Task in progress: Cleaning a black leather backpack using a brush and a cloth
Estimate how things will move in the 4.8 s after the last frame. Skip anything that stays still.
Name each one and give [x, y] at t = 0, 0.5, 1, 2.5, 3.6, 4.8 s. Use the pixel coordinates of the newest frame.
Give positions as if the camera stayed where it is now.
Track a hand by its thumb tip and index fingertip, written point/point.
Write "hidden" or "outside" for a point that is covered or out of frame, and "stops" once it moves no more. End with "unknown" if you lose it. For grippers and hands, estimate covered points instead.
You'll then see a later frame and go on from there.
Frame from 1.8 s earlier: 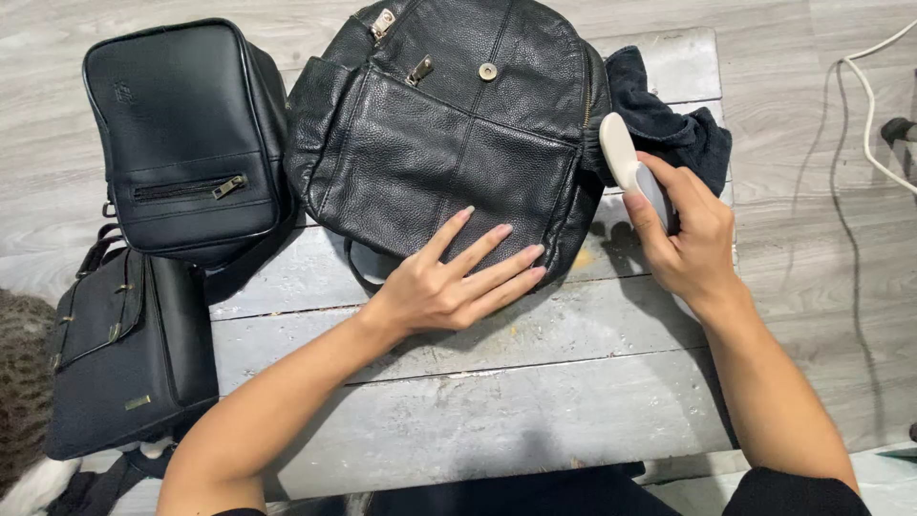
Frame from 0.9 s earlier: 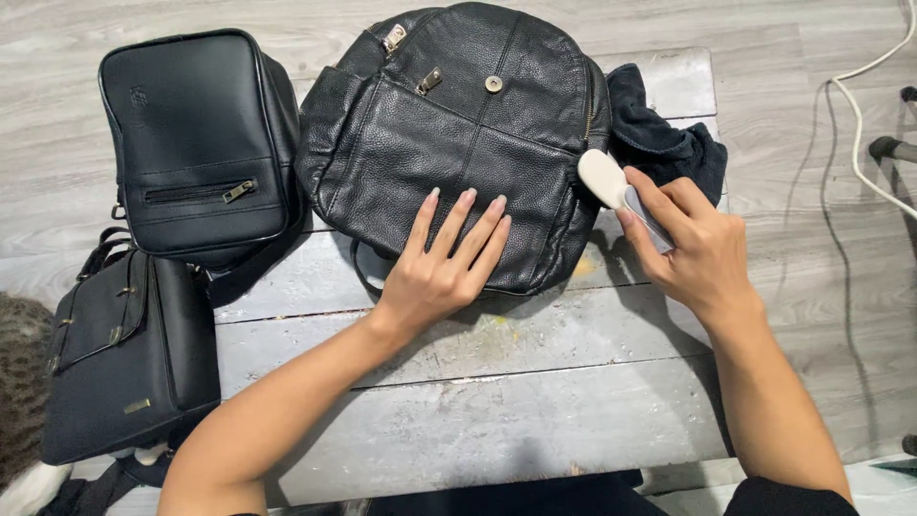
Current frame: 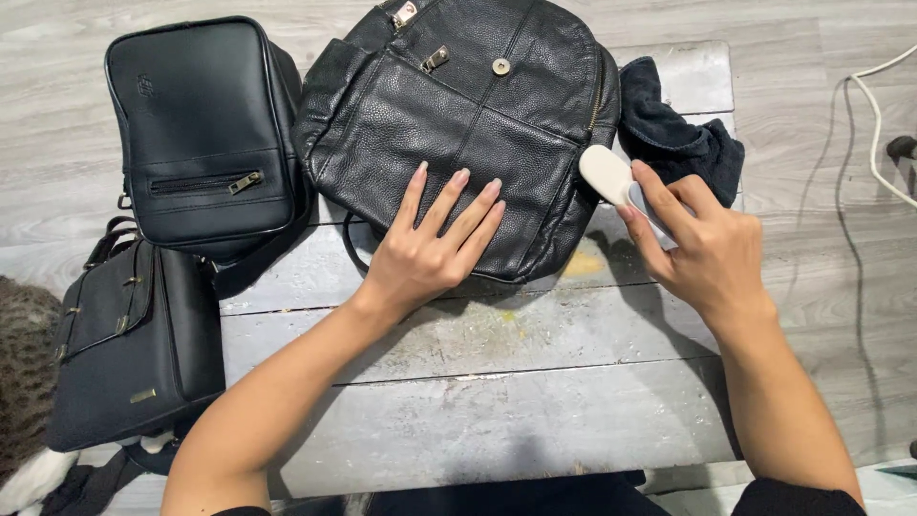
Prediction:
white brush with grey handle: [630, 199] [625, 199] [600, 236] [579, 262] [591, 232] [597, 219]
left hand: [485, 225]/[504, 204] [484, 223]/[503, 205] [482, 224]/[501, 206] [495, 237]/[515, 213] stops
right hand: [626, 205]/[635, 166] [624, 207]/[627, 170] [604, 252]/[598, 210] [588, 277]/[574, 236] [595, 241]/[588, 205] [604, 232]/[599, 194]

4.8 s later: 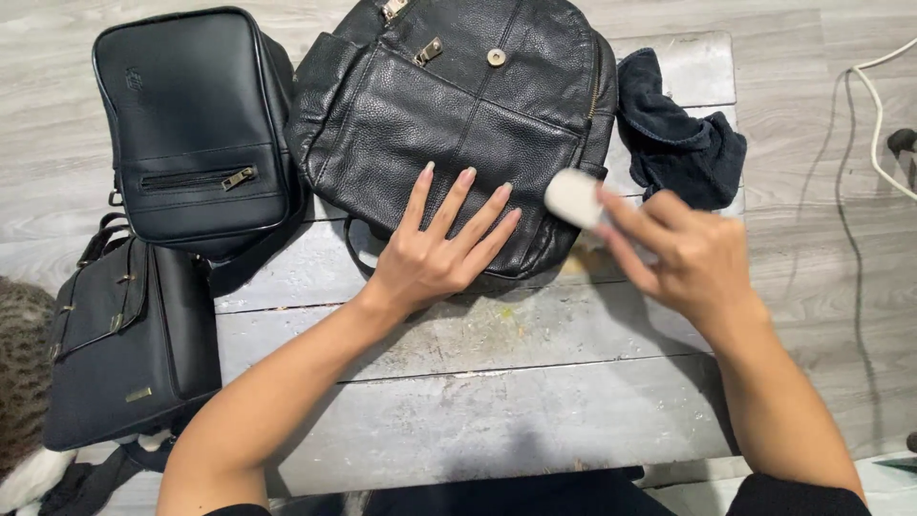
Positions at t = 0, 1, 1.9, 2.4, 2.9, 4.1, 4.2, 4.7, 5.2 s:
black leather backpack: [456, 125] [455, 122] [440, 107] stops
white brush with grey handle: [598, 215] [601, 217] [596, 198] [599, 184] [586, 200] [589, 200] [572, 244] [577, 227] [594, 198]
left hand: [496, 236]/[520, 209] [499, 230]/[521, 207] [476, 205]/[508, 183] [480, 213]/[510, 184] [493, 216]/[517, 194] [494, 215]/[515, 193] [490, 222]/[514, 192] [490, 232]/[514, 195] [519, 250]/[514, 192]
right hand: [604, 229]/[599, 190] [604, 227]/[596, 199] [595, 210]/[596, 178] [599, 197]/[600, 164] [581, 216]/[587, 181] [589, 215]/[590, 183] [569, 255]/[562, 224] [582, 240]/[574, 212] [593, 209]/[592, 174]

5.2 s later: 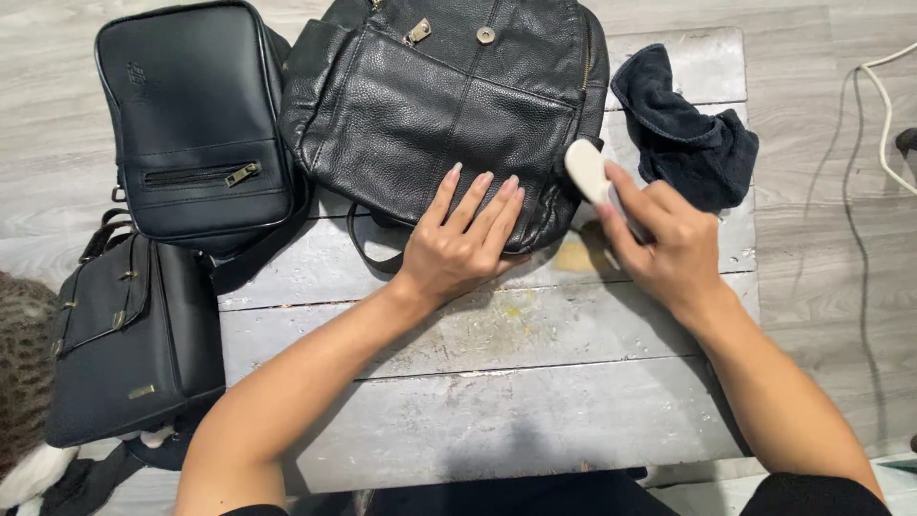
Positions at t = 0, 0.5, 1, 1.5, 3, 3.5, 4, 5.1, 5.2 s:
white brush with grey handle: [606, 196] [613, 210] [626, 202] [577, 265] [583, 191] [581, 212] [581, 274] [559, 300] [559, 300]
dark navy cloth: [683, 133] [683, 133] [683, 133] [683, 133] [683, 133] [683, 133] [683, 133] [656, 101] [649, 101]
left hand: [529, 248]/[525, 190] [524, 244]/[520, 195] [512, 234]/[523, 197] [511, 221]/[527, 198] [487, 219]/[507, 191] [494, 216]/[510, 188] [506, 218]/[519, 200] [503, 206]/[525, 176] [503, 205]/[524, 177]
right hand: [604, 208]/[605, 172] [605, 223]/[609, 187] [622, 212]/[627, 174] [586, 272]/[573, 244] [587, 214]/[586, 168] [578, 234]/[576, 189] [598, 294]/[567, 247] [635, 140]/[639, 91] [664, 135]/[651, 102]

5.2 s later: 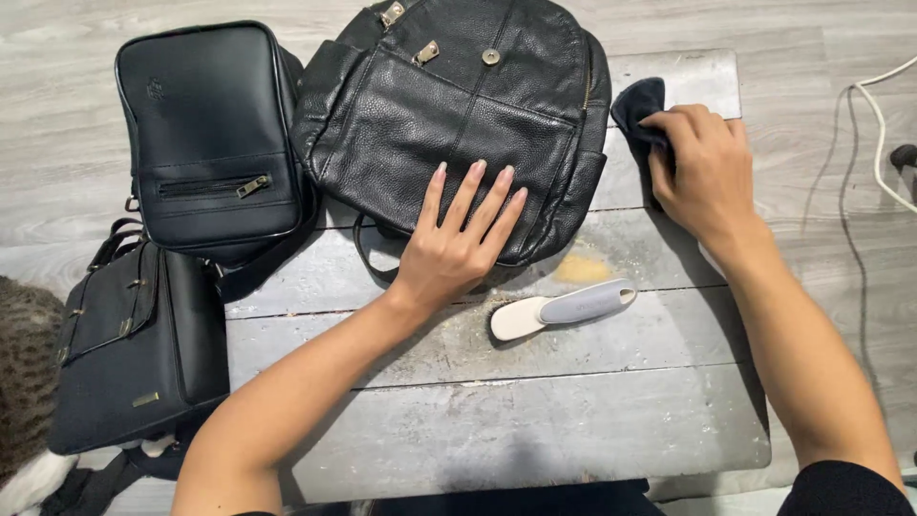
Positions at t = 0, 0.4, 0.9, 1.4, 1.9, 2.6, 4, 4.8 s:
dark navy cloth: [645, 119] [605, 171] [609, 170] [590, 167] [553, 253] [587, 175] [566, 209] [553, 255]
right hand: [660, 151]/[647, 120] [566, 166]/[569, 148] [576, 179]/[615, 137] [570, 175]/[573, 147] [540, 273]/[549, 245] [575, 184]/[595, 158] [550, 225]/[568, 193] [538, 268]/[535, 239]

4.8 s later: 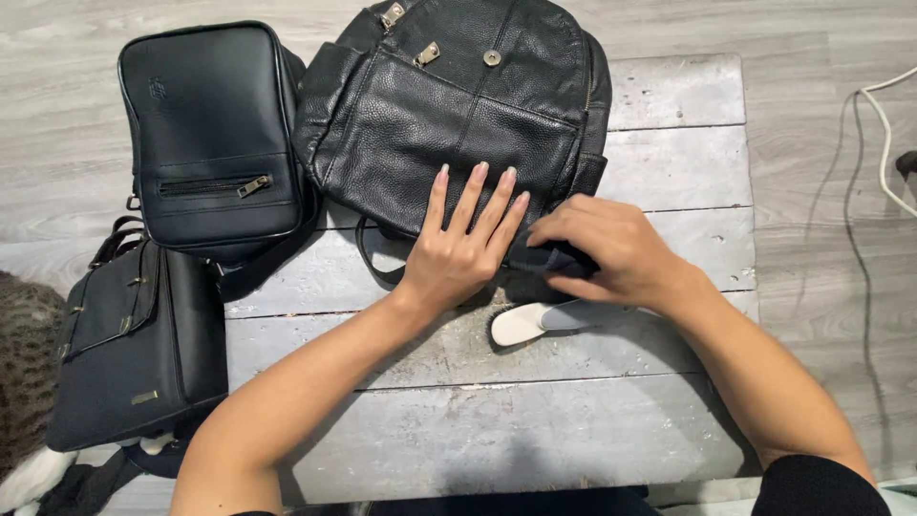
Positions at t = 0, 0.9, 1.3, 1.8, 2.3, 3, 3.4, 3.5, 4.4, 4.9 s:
black leather backpack: [454, 125] [454, 126] [455, 125] [452, 124] [452, 125] [499, 73] [414, 92] [404, 122] [307, 181] [347, 219]
white brush with grey handle: [556, 317] [556, 317] [556, 317] [556, 317] [556, 317] [573, 269] [668, 227] [693, 209] [584, 164] [759, 123]
dark navy cloth: [553, 259] [562, 261] [561, 231] [632, 160] [674, 151] stops
left hand: [506, 220]/[533, 193] [505, 219]/[531, 193] [507, 222]/[533, 192] [508, 220]/[531, 193] [486, 214]/[500, 193] [479, 14]/[429, 7] outside [199, 48]/outside [45, 200]/[99, 145] [151, 132]/[174, 195]
right hand: [538, 272]/[535, 242] [540, 269]/[532, 248] [546, 236]/[542, 209] [627, 125]/[634, 103] [577, 254]/[580, 220] [574, 284]/[568, 244] [617, 249]/[648, 230] [623, 234]/[657, 223] [536, 152]/[574, 131] [660, 174]/[703, 181]

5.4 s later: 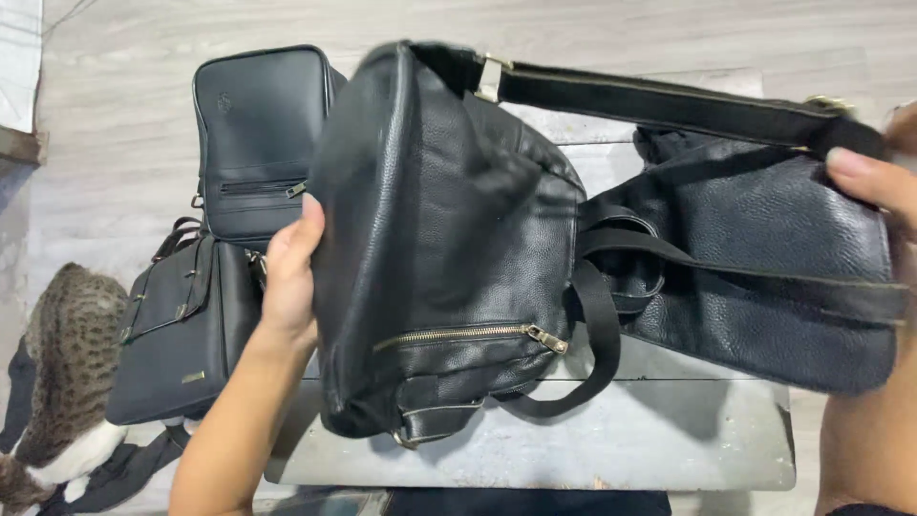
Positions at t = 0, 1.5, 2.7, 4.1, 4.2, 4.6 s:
black leather backpack: [487, 244] [495, 259] [494, 262] [480, 253] [477, 252] [487, 259]
white brush with grey handle: hidden [744, 244] hidden [634, 220] [621, 207] [651, 168]
left hand: [312, 200]/[356, 213] [370, 235]/[372, 218] [603, 467]/[599, 395] [399, 171]/[389, 191] [397, 175]/[399, 181] [391, 190]/[409, 192]
right hand: [837, 167]/[848, 137] [718, 283]/[766, 270] [864, 104]/[872, 152] [630, 251]/[662, 220] [618, 239]/[649, 214] [608, 199]/[632, 200]

